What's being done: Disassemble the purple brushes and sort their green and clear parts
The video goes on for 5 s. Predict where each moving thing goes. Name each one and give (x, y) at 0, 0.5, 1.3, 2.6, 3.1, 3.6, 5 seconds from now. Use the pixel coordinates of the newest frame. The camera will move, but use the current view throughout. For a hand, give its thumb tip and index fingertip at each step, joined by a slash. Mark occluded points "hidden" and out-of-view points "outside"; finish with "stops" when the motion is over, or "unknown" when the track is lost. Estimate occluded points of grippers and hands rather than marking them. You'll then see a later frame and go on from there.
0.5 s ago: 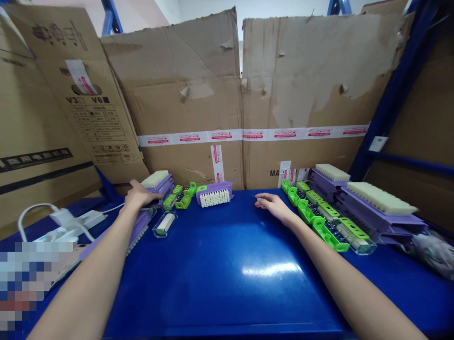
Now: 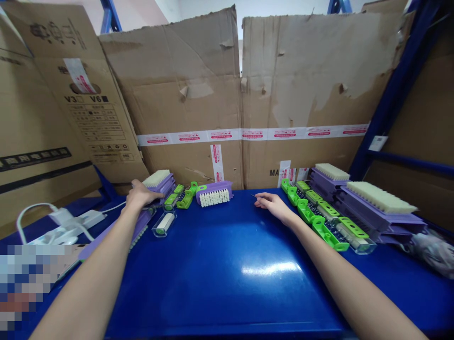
purple brush with white bristles: (214, 194) (214, 194) (214, 194) (216, 193) (238, 198) (243, 203) (237, 202)
green end cap: (201, 188) (201, 188) (201, 188) hidden hidden (226, 199) hidden
right hand: (258, 199)/(253, 196) (258, 199)/(253, 196) (258, 199)/(253, 196) (258, 199)/(253, 196) (253, 197)/(255, 186) (248, 205)/(248, 195) (251, 208)/(243, 188)

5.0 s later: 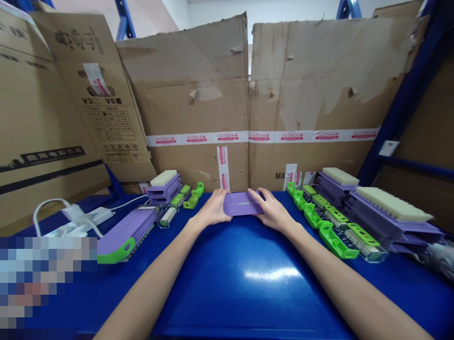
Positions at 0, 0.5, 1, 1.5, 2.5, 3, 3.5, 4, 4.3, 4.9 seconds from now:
left hand: (230, 216)/(233, 196) (234, 217)/(234, 197) (231, 217)/(234, 197) (235, 217)/(235, 195) (237, 199)/(239, 196) (240, 198)/(239, 195) (241, 193)/(237, 192) (237, 195)/(240, 199) (238, 200)/(241, 200) (238, 198)/(237, 196)
right hand: (256, 210)/(248, 189) (260, 209)/(249, 188) (257, 212)/(248, 190) (262, 209)/(250, 188) (258, 199)/(260, 183) (261, 199)/(262, 185) (262, 196)/(262, 182) (257, 204)/(259, 186) (259, 203)/(261, 186) (259, 200)/(261, 184)

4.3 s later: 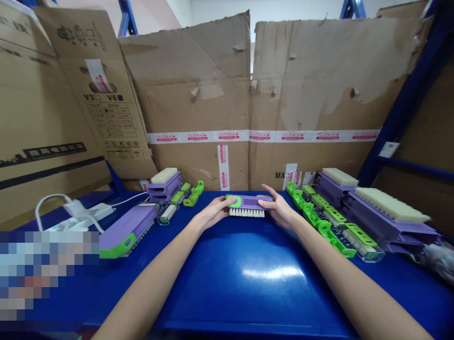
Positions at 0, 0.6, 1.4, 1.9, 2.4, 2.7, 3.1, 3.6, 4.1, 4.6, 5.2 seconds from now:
purple brush with white bristles: (248, 205) (249, 201) (250, 200) (251, 198) (250, 199) (256, 196) (255, 200) (249, 201) (247, 200) (246, 200) (240, 194)
green end cap: (234, 201) (235, 197) (236, 195) (238, 193) (231, 193) (227, 197) (224, 200) (218, 197) stops
left hand: (238, 199)/(241, 198) (238, 196)/(237, 195) (239, 195)/(237, 193) (241, 191)/(234, 188) (237, 190)/(231, 188) unknown
right hand: (259, 201)/(261, 185) (259, 199)/(261, 183) (262, 197)/(263, 180) (263, 196)/(264, 179) (261, 196)/(266, 179) (265, 193)/(273, 179) (262, 198)/(270, 182) (253, 208)/(262, 185) (264, 197)/(265, 192) (264, 199)/(265, 197) (279, 189)/(280, 191)

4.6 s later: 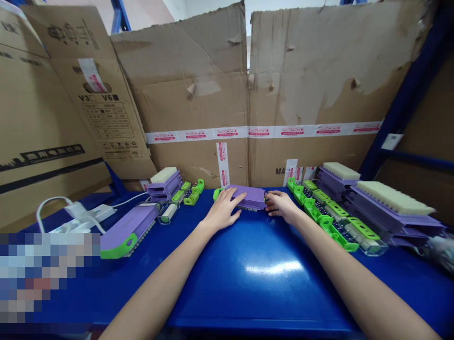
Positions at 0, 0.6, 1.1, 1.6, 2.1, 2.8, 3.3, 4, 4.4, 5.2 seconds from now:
purple brush with white bristles: (246, 197) (240, 192) (238, 187) stops
green end cap: (217, 195) (217, 195) (217, 195) (217, 195) (217, 195) (217, 195) (217, 195) (217, 195) (217, 195) (218, 206)
olive green slotted insert: hidden (281, 195) (260, 188) (241, 196) (238, 195) (201, 196) (180, 196) hidden hidden (177, 197)
metal coil spring: hidden (267, 190) (248, 170) (255, 175) (245, 196) (238, 198) stops
left hand: (240, 210)/(247, 194) (236, 204)/(240, 188) (250, 192)/(246, 181) (246, 197)/(244, 194) (248, 201)/(247, 192) (204, 187)/(197, 183) (177, 199)/(171, 195) (189, 200)/(194, 199) (202, 199)/(207, 193) (205, 213)/(210, 214)
right hand: (265, 195)/(265, 194) (279, 185)/(280, 187) (260, 188)/(263, 186) (253, 190)/(257, 180) (255, 192)/(255, 193) stops

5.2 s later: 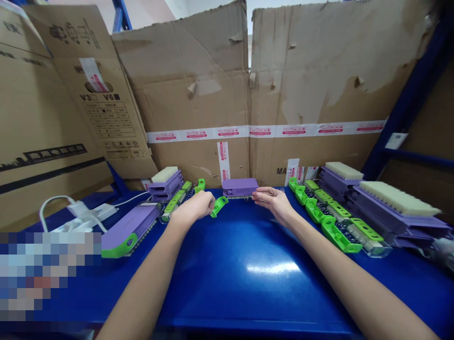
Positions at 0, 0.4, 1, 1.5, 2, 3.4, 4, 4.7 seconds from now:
green end cap: (219, 206) (204, 217) (192, 214) (192, 211) stops
metal coil spring: (239, 197) (239, 197) (239, 197) (242, 198) (243, 207) (183, 208) (182, 208) hidden
left hand: (206, 213)/(210, 214) (205, 219)/(199, 211) (194, 217)/(190, 208) (196, 210)/(189, 203) (244, 212)/(248, 202) (189, 199)/(180, 198) (183, 210)/(180, 202) (200, 198)/(195, 193)
right hand: (255, 194)/(257, 191) (256, 194)/(258, 191) (255, 194)/(257, 191) (255, 195)/(256, 192) (247, 204)/(245, 197) (251, 200)/(249, 197) (251, 199)/(249, 198) (267, 188)/(266, 188)

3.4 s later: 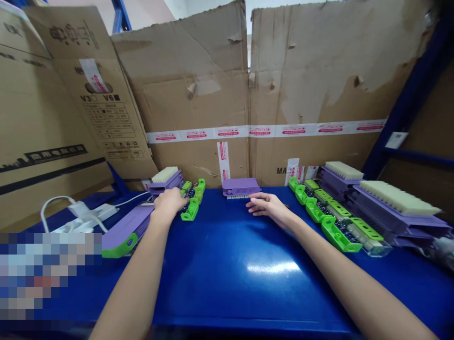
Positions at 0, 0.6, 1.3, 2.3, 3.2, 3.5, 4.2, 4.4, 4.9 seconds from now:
purple brush with white bristles: (240, 187) (240, 187) (240, 187) (243, 188) (246, 198) stops
left hand: (189, 199)/(180, 198) (183, 210)/(180, 202) (200, 197)/(195, 193) (232, 186)/(227, 181) (238, 196)/(240, 191) (239, 196)/(239, 191) (234, 189)/(225, 183) (211, 187)/(202, 180) (134, 236)/(124, 225)
right hand: (251, 200)/(249, 197) (251, 199)/(249, 197) (267, 187)/(266, 188) (264, 190)/(266, 182) (261, 193)/(261, 188) (261, 194)/(262, 188) (265, 195)/(266, 182) stops

